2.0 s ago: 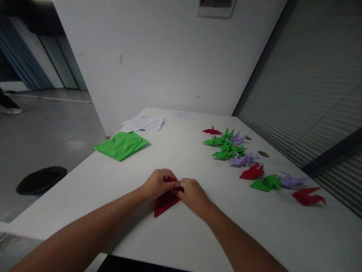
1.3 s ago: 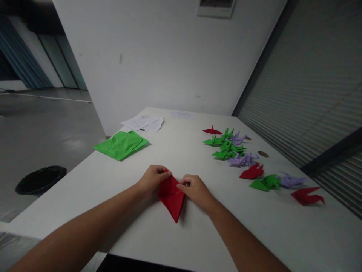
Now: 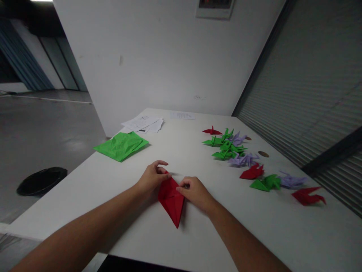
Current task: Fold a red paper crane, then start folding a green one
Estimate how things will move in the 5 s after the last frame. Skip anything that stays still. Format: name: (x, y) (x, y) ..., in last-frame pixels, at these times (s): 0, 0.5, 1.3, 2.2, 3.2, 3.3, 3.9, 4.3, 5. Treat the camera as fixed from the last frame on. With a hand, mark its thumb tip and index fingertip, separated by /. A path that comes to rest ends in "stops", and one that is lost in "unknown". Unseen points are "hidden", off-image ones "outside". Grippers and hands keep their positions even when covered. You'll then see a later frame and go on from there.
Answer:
partly folded red origami paper: (172, 199) (173, 203) (179, 182) (180, 180) (180, 180) (180, 180) (182, 178) (182, 178) (184, 184)
left hand: (173, 175)/(168, 166) (175, 178)/(170, 169) (169, 180)/(167, 172) (171, 203)/(180, 197) (169, 179)/(173, 166) (169, 180)/(173, 166) (179, 201)/(183, 193) (182, 210)/(184, 189) (185, 220)/(187, 192)
right hand: (178, 189)/(177, 191) (176, 186)/(175, 189) (188, 180)/(188, 183) (187, 183)/(189, 186) (184, 183)/(185, 181) (183, 182)/(183, 179) (185, 183)/(188, 185) unknown

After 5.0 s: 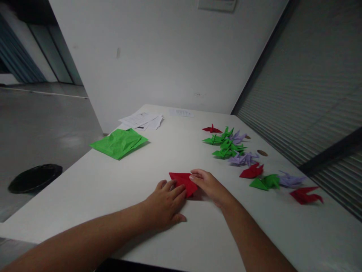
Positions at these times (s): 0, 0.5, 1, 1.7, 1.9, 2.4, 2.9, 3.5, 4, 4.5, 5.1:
partly folded red origami paper: (185, 184) (188, 188) (189, 189) (189, 191) (189, 191) (188, 192) (190, 191) stops
left hand: (186, 221)/(188, 192) (185, 222)/(186, 194) (184, 223)/(188, 193) (182, 222)/(188, 194) (182, 222)/(188, 194) (183, 223)/(188, 193) (185, 225)/(188, 194) (185, 221)/(186, 200) (185, 224)/(187, 202) (185, 226)/(189, 202) (184, 214)/(185, 197)
right hand: (188, 176)/(188, 173) (188, 177)/(185, 175) (190, 175)/(182, 176) (187, 178)/(180, 179) (187, 178)/(180, 178) (186, 185)/(183, 177) (198, 186)/(193, 184) (200, 183)/(198, 184) (191, 181)/(193, 184) (189, 181)/(192, 186) (198, 183)/(198, 187)

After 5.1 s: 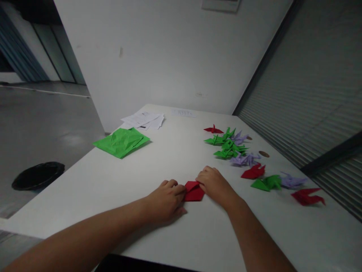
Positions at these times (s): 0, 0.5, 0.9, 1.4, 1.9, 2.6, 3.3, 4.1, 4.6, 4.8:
left hand: (186, 213)/(187, 196) (187, 217)/(188, 197) (190, 224)/(191, 200) (192, 230)/(193, 200) (191, 230)/(194, 199) (190, 230)/(193, 199) (190, 226)/(191, 192) (187, 224)/(190, 192) (186, 222)/(190, 194) (185, 219)/(189, 197)
right hand: (200, 183)/(200, 186) (203, 182)/(202, 186) (204, 181)/(203, 184) (209, 176)/(199, 173) (199, 186)/(196, 186) (197, 184)/(197, 187) (195, 194)/(182, 183) (203, 186)/(192, 176) (204, 184)/(193, 174) (204, 183)/(194, 173)

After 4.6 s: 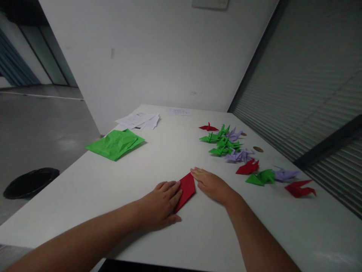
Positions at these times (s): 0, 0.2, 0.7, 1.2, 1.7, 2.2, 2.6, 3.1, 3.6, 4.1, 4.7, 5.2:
left hand: (180, 221)/(184, 193) (180, 218)/(184, 196) (180, 222)/(182, 215) (178, 221)/(182, 217) (177, 220)/(179, 218) (174, 206)/(173, 202) (168, 197)/(172, 196) (172, 201)/(180, 197) (175, 206)/(181, 198) (173, 205)/(181, 196) (176, 204)/(182, 186) (170, 198)/(174, 190)
right hand: (199, 182)/(188, 172) (199, 181)/(189, 171) (199, 178)/(191, 169) (200, 178)/(190, 168) (199, 176)/(190, 171) (199, 175)/(195, 176) (195, 171)/(197, 174) (191, 172)/(193, 169) (187, 189)/(180, 179) (186, 192)/(182, 191) stops

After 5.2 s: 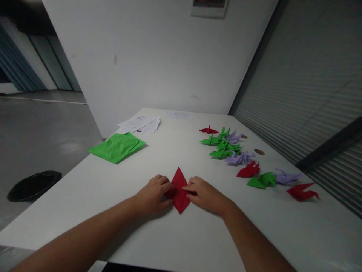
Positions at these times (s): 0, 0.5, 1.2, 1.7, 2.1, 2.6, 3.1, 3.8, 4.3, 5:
left hand: (170, 201)/(175, 193) (170, 204)/(175, 191) (169, 199)/(178, 183) (167, 192)/(176, 182) (168, 189)/(174, 180) (168, 190)/(173, 179) (167, 190)/(173, 180) (166, 193)/(169, 195) (166, 190)/(171, 187) (170, 191)/(171, 186)
right hand: (187, 196)/(181, 194) (187, 196)/(179, 191) (185, 212)/(180, 193) (190, 195)/(180, 182) (187, 192)/(179, 182) (184, 192)/(181, 175) (186, 190)/(182, 176) (189, 192)/(179, 189) (186, 192)/(179, 185) (184, 190)/(180, 181)

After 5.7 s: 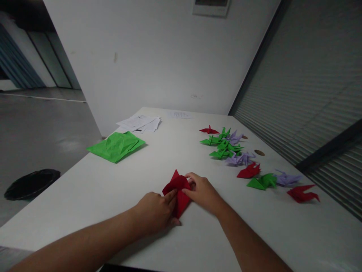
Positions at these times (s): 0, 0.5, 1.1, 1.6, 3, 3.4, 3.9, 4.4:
left hand: (179, 223)/(178, 197) (175, 222)/(177, 196) (171, 219)/(176, 200) (171, 219)/(175, 201) (172, 234)/(179, 213) (170, 236)/(178, 216) stops
right hand: (186, 191)/(183, 180) (196, 193)/(185, 186) (191, 193)/(184, 181) (191, 194)/(186, 194) (183, 194)/(184, 191) (192, 190)/(189, 196) (195, 189)/(193, 193) (192, 181)/(193, 186)

